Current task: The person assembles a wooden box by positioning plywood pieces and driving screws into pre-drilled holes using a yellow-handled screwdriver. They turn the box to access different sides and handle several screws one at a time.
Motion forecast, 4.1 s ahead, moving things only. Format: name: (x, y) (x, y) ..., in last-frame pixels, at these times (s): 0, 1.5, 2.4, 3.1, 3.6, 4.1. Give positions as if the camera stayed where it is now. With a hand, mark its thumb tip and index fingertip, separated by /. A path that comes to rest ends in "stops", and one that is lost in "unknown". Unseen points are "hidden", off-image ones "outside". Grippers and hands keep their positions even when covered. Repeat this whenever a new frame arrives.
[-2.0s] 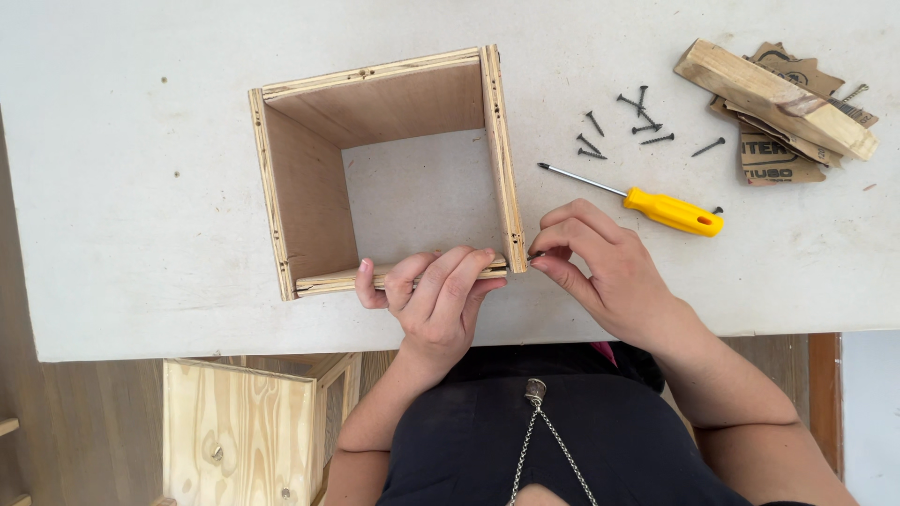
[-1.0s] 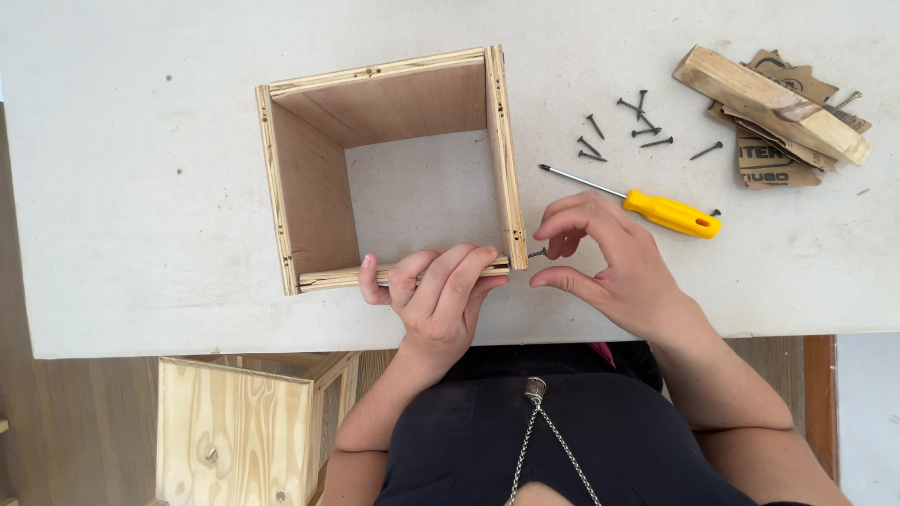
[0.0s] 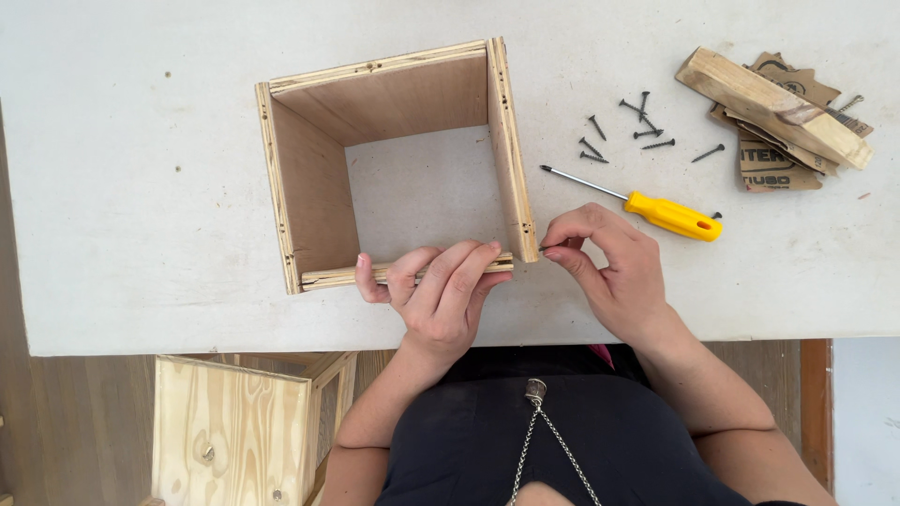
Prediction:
left hand: (508, 278)/(501, 246) (517, 290)/(512, 249) (479, 249)/(518, 228) (488, 244)/(522, 226) (472, 247)/(519, 225) (505, 245)/(492, 236)
right hand: (547, 246)/(545, 245) (550, 242)/(548, 231) (533, 261)/(549, 234) (552, 249)/(539, 244) (539, 246)/(541, 234) (542, 245)/(536, 249)

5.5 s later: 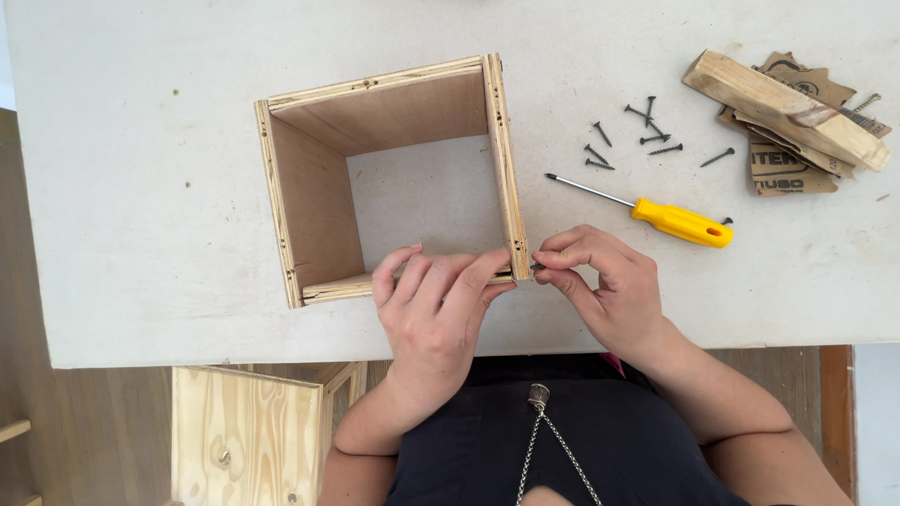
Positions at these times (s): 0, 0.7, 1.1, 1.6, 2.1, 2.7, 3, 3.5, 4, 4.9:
yellow-handled screwdriver: (647, 211) (647, 211) (663, 213) (713, 249) (679, 255) (681, 255) (675, 255) (674, 245) (671, 241) (677, 248)
left hand: (504, 273)/(503, 249) (482, 255)/(531, 242) (523, 288)/(542, 230) (490, 271)/(519, 254) (495, 272)/(519, 249) (476, 270)/(518, 255) (473, 270)/(517, 256) (476, 271)/(520, 255) (457, 280)/(516, 258) (464, 278)/(514, 255)
right hand: (539, 266)/(538, 260) (692, 238)/(725, 184) (682, 230)/(702, 200) (792, 256)/(811, 230) (748, 262)/(770, 239) (754, 262)/(777, 239) (750, 264)/(771, 240) (784, 246)/(749, 217) (765, 209)/(739, 212) (755, 254)/(775, 218)

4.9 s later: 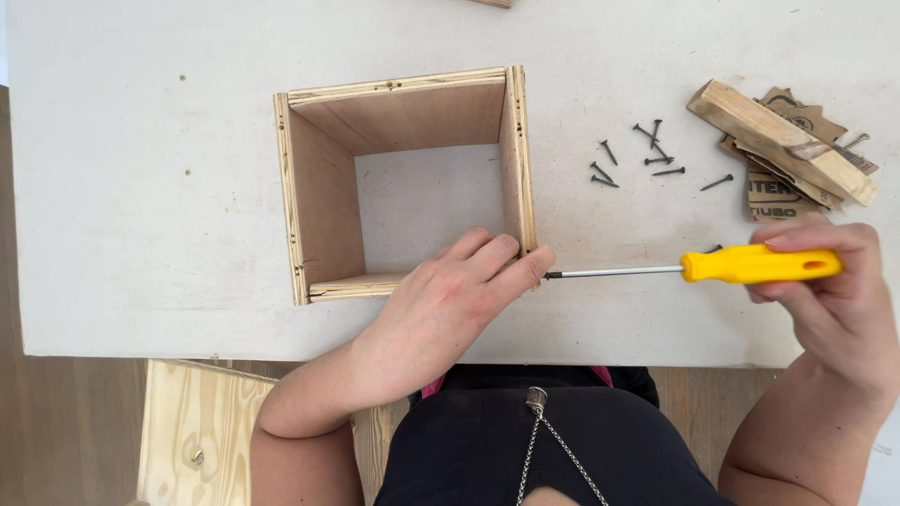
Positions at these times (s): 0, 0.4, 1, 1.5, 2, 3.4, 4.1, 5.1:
yellow-handled screwdriver: (696, 267) (679, 255) (687, 262) (698, 276) (707, 269) (706, 265) (698, 263) (665, 275)
left hand: (487, 284)/(540, 264) (474, 289)/(534, 269) (466, 276)/(529, 262) (562, 276)/(505, 273) (556, 290)/(510, 268) (511, 257)/(500, 273) (496, 268)/(500, 276) (500, 253)/(499, 265)
right hand: (765, 277)/(787, 244) (729, 275)/(757, 207) (725, 304)/(735, 238) (701, 287)/(749, 271) (708, 290)/(746, 257) (736, 276)/(772, 257) (743, 300)/(726, 228) (681, 275)/(680, 270)

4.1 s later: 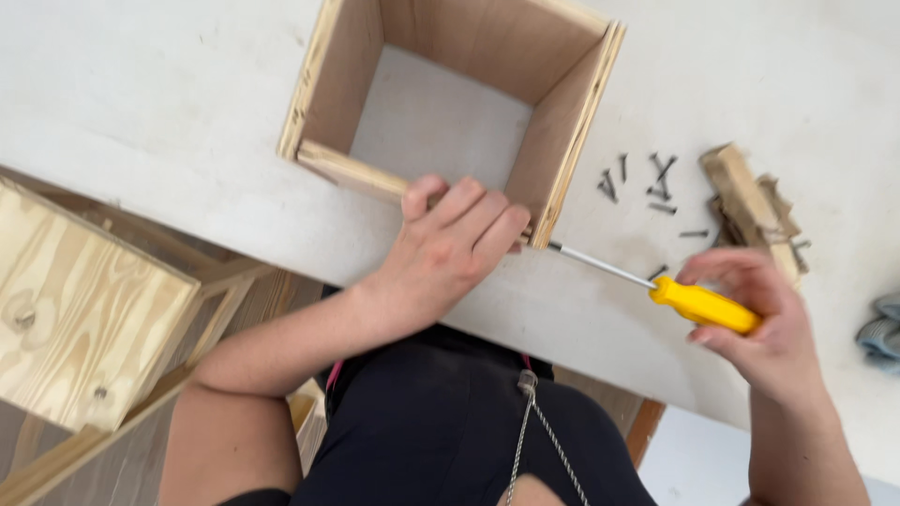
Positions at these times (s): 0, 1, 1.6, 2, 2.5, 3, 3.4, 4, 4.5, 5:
plywood box: (450, 105) (458, 84) (450, 108) (452, 101) (447, 99) (460, 95) (459, 93) (462, 89) (468, 77) (476, 76)
yellow-handled screwdriver: (664, 291) (639, 289) (692, 291) (675, 287) (663, 284) (659, 283) (676, 282) (671, 290) (678, 281) (656, 301)
left hand: (513, 214)/(506, 227) (522, 201)/(512, 214) (505, 198)/(503, 213) (496, 188)/(502, 212) (500, 195)/(501, 218) (527, 208)/(510, 213) (499, 186)/(514, 210) (522, 198)/(518, 208) (524, 201)/(523, 208) (529, 223)/(530, 204)
right hand: (691, 334)/(699, 269) (653, 294)/(657, 288) (701, 288)/(717, 304) (686, 287)/(698, 302) (661, 290)/(685, 293) (661, 309)/(706, 267) (674, 312)/(707, 284) (683, 294)/(690, 295) (675, 314)/(695, 284) (654, 336)/(654, 307)

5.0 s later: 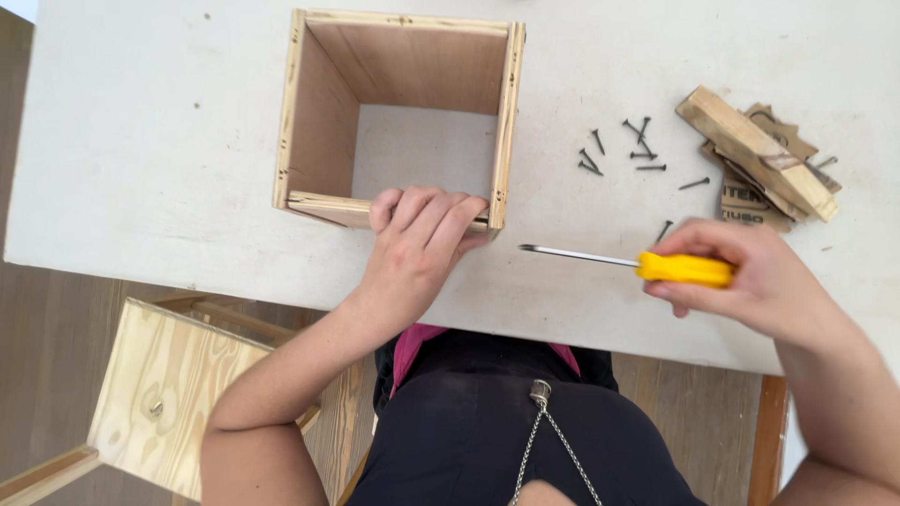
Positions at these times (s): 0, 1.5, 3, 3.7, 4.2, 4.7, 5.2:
plywood box: (401, 121) (413, 97) (417, 130) (330, 101) (300, 73) (327, 66) (277, 14)
yellow-handled screwdriver: (647, 266) (677, 232) (616, 201) (561, 217) stops
black screw: hidden (248, 156) (327, 242) (336, 242) (305, 215) (275, 182) (240, 142)
black screw: (589, 160) (589, 160) (589, 160) (589, 160) (589, 160) (561, 140) (523, 114)
black screw: (589, 169) (589, 169) (589, 169) (589, 169) (589, 169) (558, 146) (519, 118)
left hand: (487, 224)/(479, 208) (315, 197)/(307, 145) (344, 177)/(367, 133) (315, 193)/(303, 149) (294, 165)/(289, 127) (331, 195)/(337, 186) (323, 120)/(293, 101)
right hand: (655, 300)/(648, 272) (684, 238)/(694, 234) (621, 206)/(603, 210) (558, 228)/(574, 207) (594, 189)/(602, 168) (590, 160)/(591, 146) (572, 156)/(578, 144)

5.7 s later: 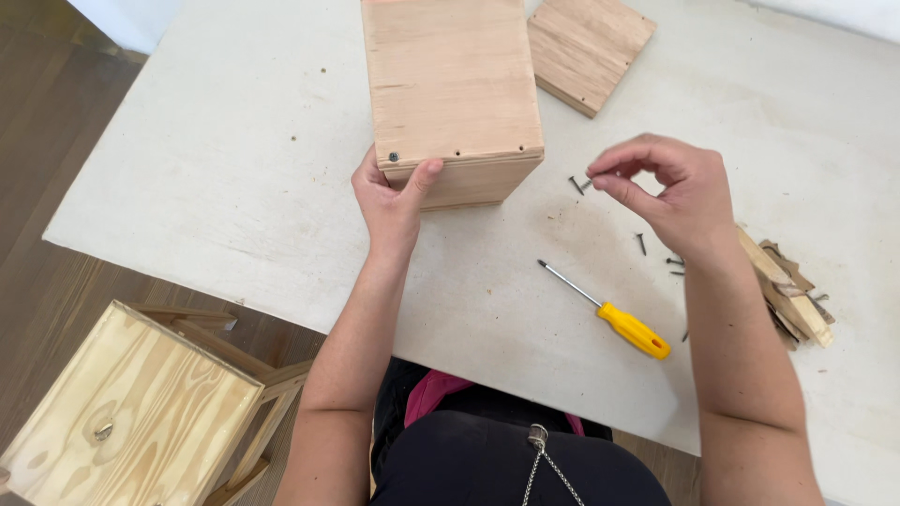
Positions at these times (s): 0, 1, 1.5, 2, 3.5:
plywood box: (453, 96) (458, 122) (457, 133) (459, 132) (457, 144)
black screw: (588, 183) (543, 153) (521, 139) hidden (522, 134)
black screw: (575, 184) (608, 217) stops
left hand: (447, 159)/(422, 149) (437, 152)/(421, 144) (435, 144)/(419, 136) (435, 144)/(420, 138) (441, 149)/(420, 129)
right hand: (588, 180)/(593, 165) (509, 145)/(514, 131) (519, 128)/(512, 130) (511, 127)/(509, 126) (520, 119)/(519, 118)

